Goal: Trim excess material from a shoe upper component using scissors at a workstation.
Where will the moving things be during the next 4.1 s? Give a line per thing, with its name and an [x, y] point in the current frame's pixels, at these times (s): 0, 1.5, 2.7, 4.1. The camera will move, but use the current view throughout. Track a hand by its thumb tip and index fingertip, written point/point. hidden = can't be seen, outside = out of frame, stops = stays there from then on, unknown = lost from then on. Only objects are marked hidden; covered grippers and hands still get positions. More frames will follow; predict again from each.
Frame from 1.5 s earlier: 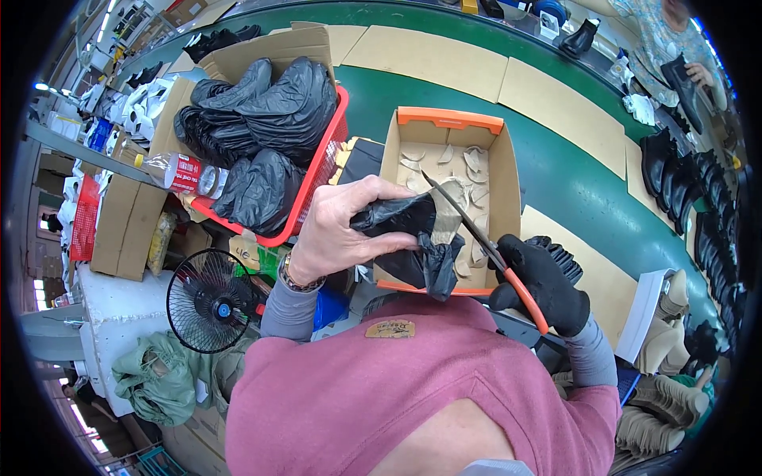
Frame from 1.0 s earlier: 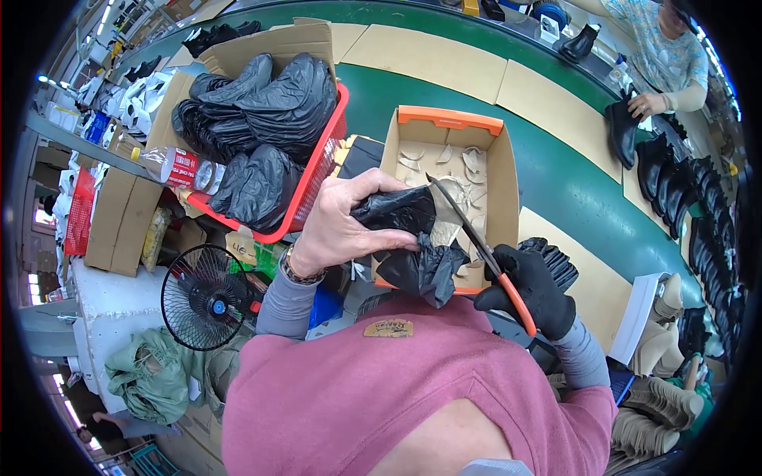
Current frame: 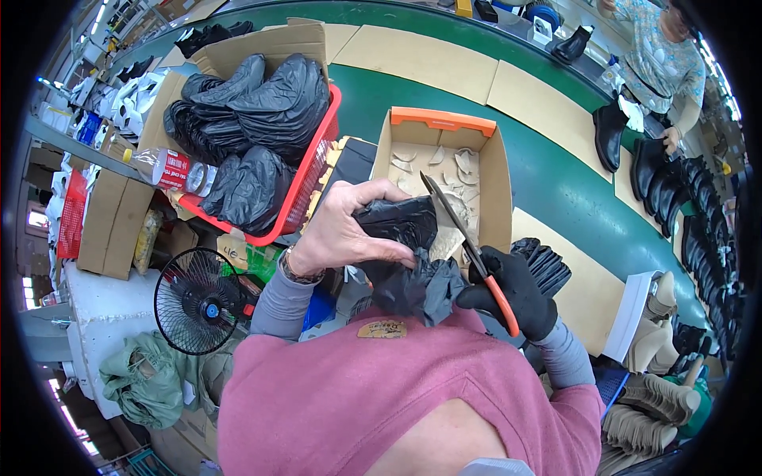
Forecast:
orange-handled scissors: [475, 255] hidden [428, 243] [428, 243]
black shoe upper with lining: [411, 252] [449, 234] [440, 165] [428, 240]
left hand: [413, 259]/[407, 210] [414, 220]/[436, 198] [411, 195]/[424, 161] [431, 231]/[428, 178]
right hand: [458, 306]/[480, 281] [457, 196]/[444, 189] [467, 212]/[458, 179] [450, 296]/[438, 208]

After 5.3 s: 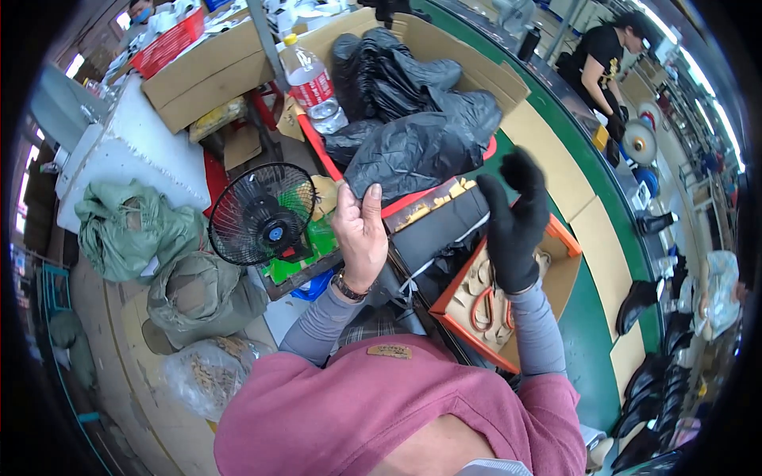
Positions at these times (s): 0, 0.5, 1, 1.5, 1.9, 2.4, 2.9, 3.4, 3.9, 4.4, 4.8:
black shoe upper with lining: [411, 152] [377, 121] [394, 166] [396, 160] [402, 170] stops
stack of black shoe uppers: [582, 376] [582, 376] [582, 376] [582, 376] [582, 376] [574, 405] [600, 444] [573, 388] [563, 383] [560, 375] [560, 375]
black shoe upper with lining: hidden hidden hidden hidden hidden hidden hidden hidden hidden [541, 395] [572, 362]
left hand: [376, 187]/[371, 190] [359, 146]/[346, 151] [378, 179]/[370, 160] [383, 170]/[367, 138] [498, 227]/[503, 189] [577, 376]/[606, 374] [570, 359]/[594, 355] [556, 357]/[580, 350] [538, 346]/[562, 335] [532, 314]/[554, 300] [549, 341]/[580, 337]
right hand: [479, 180]/[513, 153] [417, 103]/[412, 103] [411, 155]/[421, 134] [469, 165]/[498, 138] [565, 376]/[586, 388] [516, 386]/[540, 403] [541, 436]/[555, 453] [514, 388]/[549, 389] [521, 390]/[539, 385] [524, 401]/[546, 401] [564, 386]/[584, 363]

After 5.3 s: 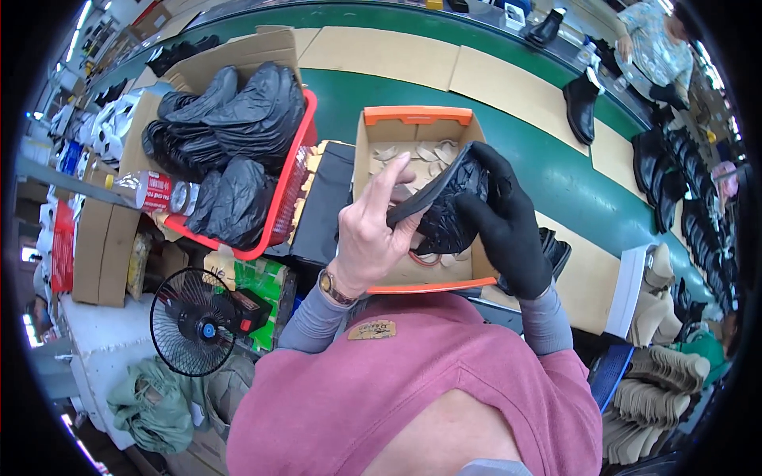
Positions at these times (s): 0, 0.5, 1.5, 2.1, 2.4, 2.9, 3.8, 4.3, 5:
black shoe upper with lining: [446, 205] [423, 246] [440, 193] [425, 216] [416, 203] [424, 207] [419, 248] [418, 265] [459, 282]
left hand: [416, 191]/[408, 169] [422, 227]/[406, 166] [394, 206]/[401, 174] [384, 211]/[396, 190] [363, 208]/[380, 182] [367, 206]/[377, 178] [378, 221]/[370, 208] [399, 214]/[383, 208] [428, 258]/[445, 237]
right hand: [462, 202]/[474, 151] [455, 183]/[466, 167] [454, 215]/[476, 147] [449, 201]/[462, 166] [500, 189]/[520, 154] [473, 209]/[482, 184] [463, 184]/[468, 178] [447, 211]/[435, 183] [488, 193]/[478, 187]

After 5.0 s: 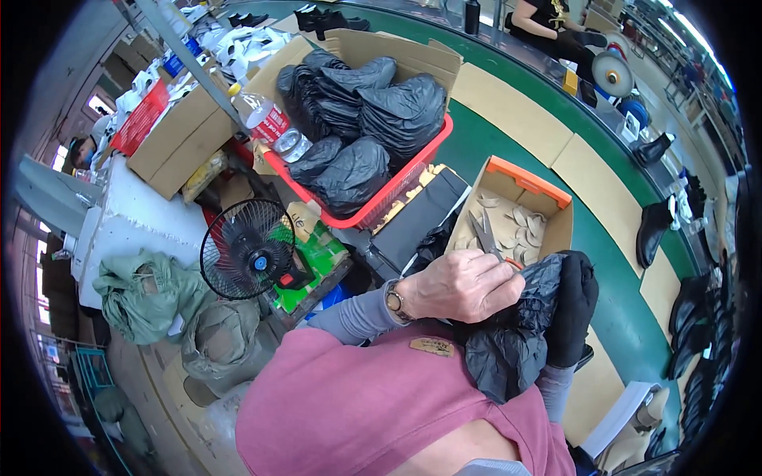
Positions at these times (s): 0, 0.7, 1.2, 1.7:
black shoe upper with lining: [514, 321] [505, 319] [501, 322] [492, 311]
left hand: [504, 289]/[528, 276] [498, 285]/[492, 264] [481, 291]/[484, 271] [484, 275]/[483, 252]
right hand: [564, 263]/[558, 256] [551, 260]/[550, 251] [536, 295]/[534, 283] [503, 282]/[494, 269]

